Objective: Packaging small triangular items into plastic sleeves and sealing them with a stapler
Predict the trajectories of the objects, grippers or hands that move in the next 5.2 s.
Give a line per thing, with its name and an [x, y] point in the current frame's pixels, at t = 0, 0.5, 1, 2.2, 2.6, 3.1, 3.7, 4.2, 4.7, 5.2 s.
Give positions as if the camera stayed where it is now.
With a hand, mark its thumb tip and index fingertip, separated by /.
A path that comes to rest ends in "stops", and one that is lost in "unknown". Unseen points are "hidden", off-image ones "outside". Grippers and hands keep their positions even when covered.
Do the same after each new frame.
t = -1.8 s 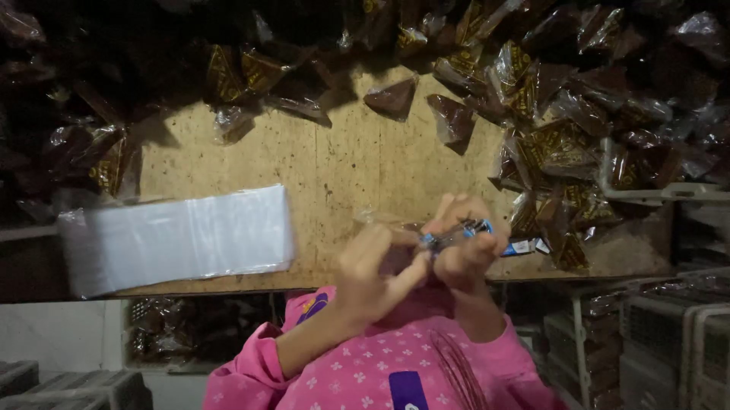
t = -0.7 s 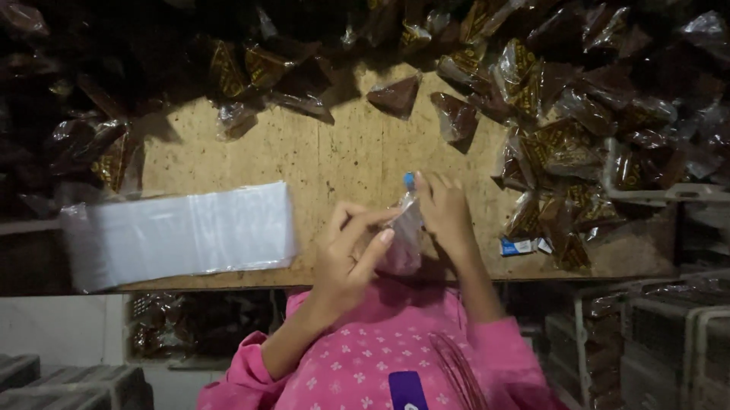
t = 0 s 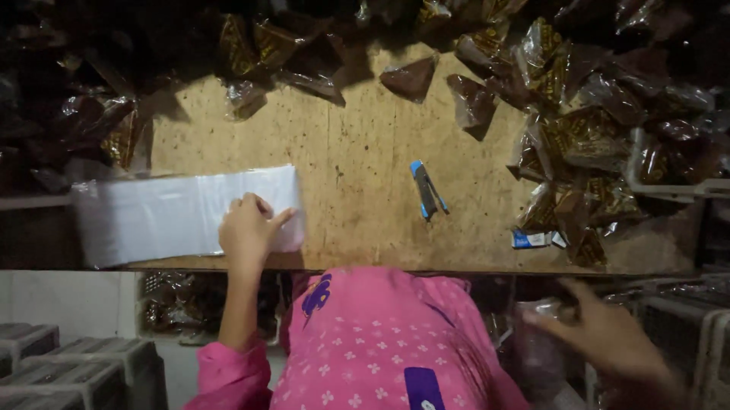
blue stapler: [428, 189] [423, 183] [507, 229] stops
clear plastic sleeve: [194, 214] [194, 213] [193, 208] [287, 175] [291, 169] [295, 170] [282, 149] [274, 153] [335, 158] [325, 161]
brown triangular packet: hidden hidden hidden hidden hidden [451, 171] [451, 171] [460, 159] [469, 170] [465, 176]
left hand: [291, 211]/[265, 215] [242, 203]/[246, 207] [212, 190]/[204, 216] [336, 202]/[322, 205] [344, 204]/[329, 205] [343, 206]/[330, 204] [366, 207]/[344, 202] [360, 215]/[342, 201] [350, 200]/[338, 198] [335, 193]/[331, 197]
right hand: [529, 317]/[555, 283] [414, 199]/[432, 167] [596, 171]/[654, 174] [669, 238]/[685, 236] [580, 175]/[612, 184] [506, 115]/[572, 98] [430, 180]/[478, 153] [446, 156]/[473, 165] [442, 165]/[475, 155] [489, 216]/[458, 195]

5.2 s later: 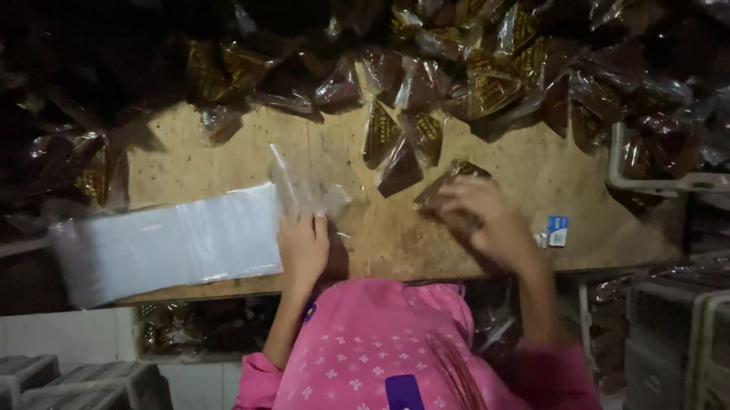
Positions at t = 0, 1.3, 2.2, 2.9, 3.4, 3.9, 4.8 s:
clear plastic sleeve: [306, 191] [314, 182] [302, 212] [306, 209] [294, 207] [294, 207] [306, 189]
brown triangular packet: [451, 188] [398, 177] [352, 234] [327, 212] [317, 209] hidden hidden
brown triangular packet: [399, 169] [399, 169] [399, 169] [399, 169] [369, 181] [333, 196] [332, 200]
brown triangular packet: [425, 134] [425, 134] [425, 134] [425, 134] [416, 160] [440, 176] [383, 226]
left hand: [321, 213]/[318, 216] [347, 218]/[320, 225] [333, 246]/[326, 241] [365, 249]/[350, 229] [367, 165]/[368, 143] [321, 185]/[319, 191] [362, 223]/[349, 188]
right hand: [478, 227]/[445, 208] [371, 177]/[420, 149] [343, 246]/[348, 227] [362, 233]/[356, 225] [417, 159]/[425, 136] [428, 186]/[434, 155] [373, 252]/[387, 212]

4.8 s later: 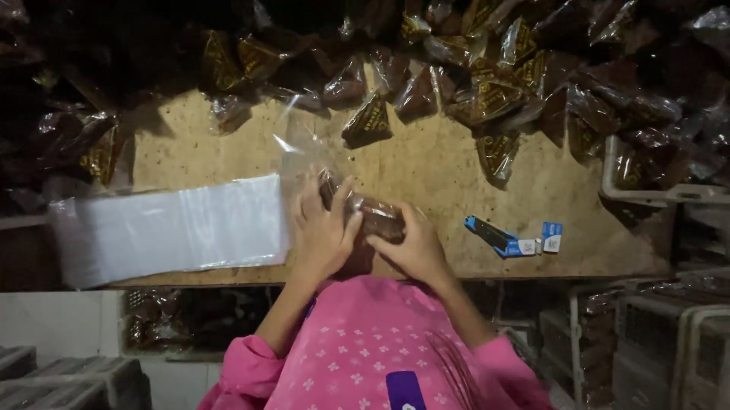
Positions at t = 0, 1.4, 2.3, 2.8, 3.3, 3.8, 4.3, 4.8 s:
clear plastic sleeve: [314, 165] [336, 166] [333, 162] [330, 151] [335, 177] [337, 187] [335, 179] [338, 186]
brown triangular packet: [382, 219] [361, 195] hidden hidden hidden hidden hidden hidden
brown triangular packet: [367, 121] [367, 121] [413, 147] [355, 197] [371, 227] [361, 211] hidden hidden
brown triangular packet: [496, 156] [496, 156] [437, 172] [413, 189] [413, 209] [414, 230] [403, 230] [382, 235]
left hand: [362, 214]/[351, 179] [354, 179]/[344, 147] [402, 166]/[399, 143] [368, 218]/[369, 181] [361, 232]/[360, 224] [379, 285]/[360, 245] [380, 251]/[383, 232] [359, 229]/[365, 223]
right hand: [371, 244]/[387, 206] [343, 212]/[352, 190] [429, 168]/[427, 149] [399, 214]/[429, 165] [362, 261]/[371, 203] [419, 240]/[418, 205] [393, 249]/[419, 208] [387, 261]/[378, 223]

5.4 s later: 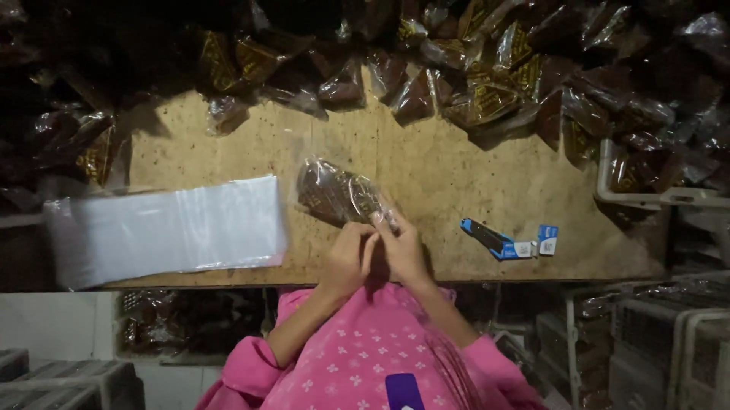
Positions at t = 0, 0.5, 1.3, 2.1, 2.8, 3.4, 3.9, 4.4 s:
clear plastic sleeve: [340, 194] [332, 202] [349, 219] [326, 193] [305, 165] stops
brown triangular packet: [342, 85] [342, 85] [353, 120] [366, 214] hidden hidden hidden hidden
brown triangular packet: [413, 96] [413, 96] [407, 142] [394, 218] hidden hidden hidden hidden
brown triangular packet: hidden hidden hidden [486, 101] [486, 101] [466, 99] [440, 143] [411, 179]
left hand: [378, 233]/[376, 232] [354, 221]/[346, 204] [356, 127]/[353, 116] [385, 238]/[362, 187] [330, 209]/[330, 209] [350, 229]/[347, 191] [349, 221]/[350, 189] [343, 223]/[350, 191]
right hand: [373, 216]/[378, 195] [378, 227]/[374, 208] [397, 153]/[417, 121] [382, 234]/[394, 201] [382, 230]/[380, 225] [451, 102]/[482, 81] [418, 139]/[438, 136] [485, 90]/[538, 90]

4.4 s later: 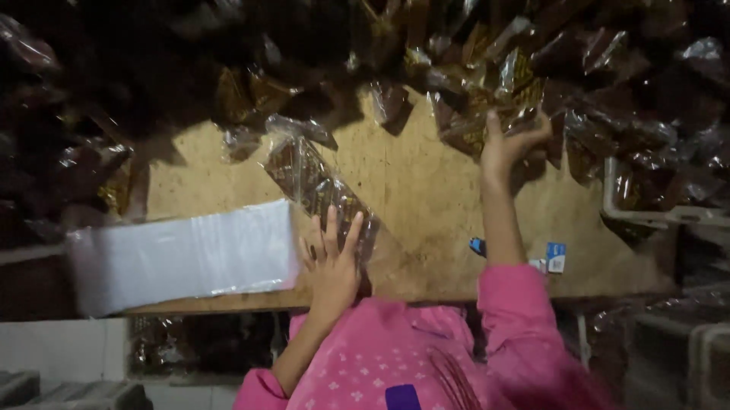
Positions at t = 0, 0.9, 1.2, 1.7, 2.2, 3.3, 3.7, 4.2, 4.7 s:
clear plastic sleeve: [317, 191] [325, 200] [334, 202] [337, 206] [351, 224] [406, 276] [417, 301] [426, 272] [416, 291]
brown triangular packet: [422, 205] [377, 263] [383, 245] hidden hidden hidden hidden hidden hidden
left hand: [356, 248]/[362, 217] [372, 269]/[369, 265] [384, 263]/[382, 261] [420, 284]/[425, 275] [423, 307]/[415, 263] [412, 267]/[407, 275] [419, 300]/[412, 276] [426, 289]/[420, 282] [426, 301]/[425, 290]
right hand: [489, 115]/[541, 114] [377, 277]/[378, 245] [399, 230]/[396, 241] [394, 252]/[393, 236] [429, 225]/[410, 220] [467, 250]/[466, 277] [443, 306]/[440, 271] [433, 287]/[441, 237] [420, 310]/[423, 271]

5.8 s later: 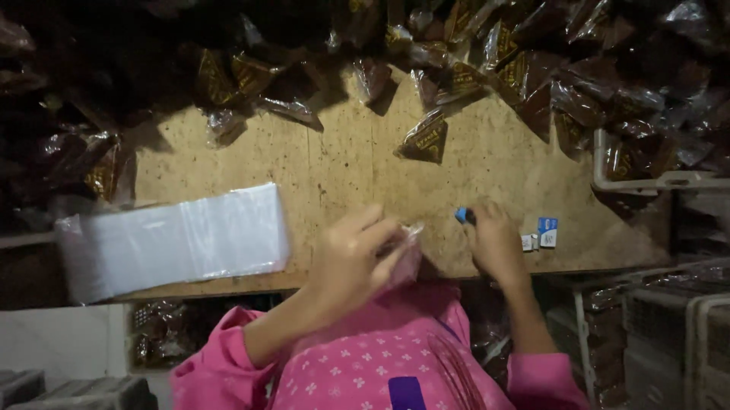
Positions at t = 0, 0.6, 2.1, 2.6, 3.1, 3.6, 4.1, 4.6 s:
blue stapler: [468, 218] [464, 236] [421, 184] [418, 200] [418, 200] [417, 191] [431, 171] [431, 171]
clear plastic sleeve: [401, 253] [395, 241] [397, 249] [403, 247] [485, 310] hidden hidden hidden
left hand: [408, 246]/[399, 242] [413, 240]/[408, 231] [414, 262]/[401, 259] [429, 278]/[418, 278] [282, 228]/[259, 230] [234, 215]/[239, 216] [249, 197]/[245, 200] [249, 199]/[244, 201]
right hand: [467, 228]/[469, 209] [524, 249]/[465, 224] [423, 182]/[429, 187] [395, 303]/[429, 226] [497, 300]/[515, 277] [428, 212]/[431, 201] outside unknown

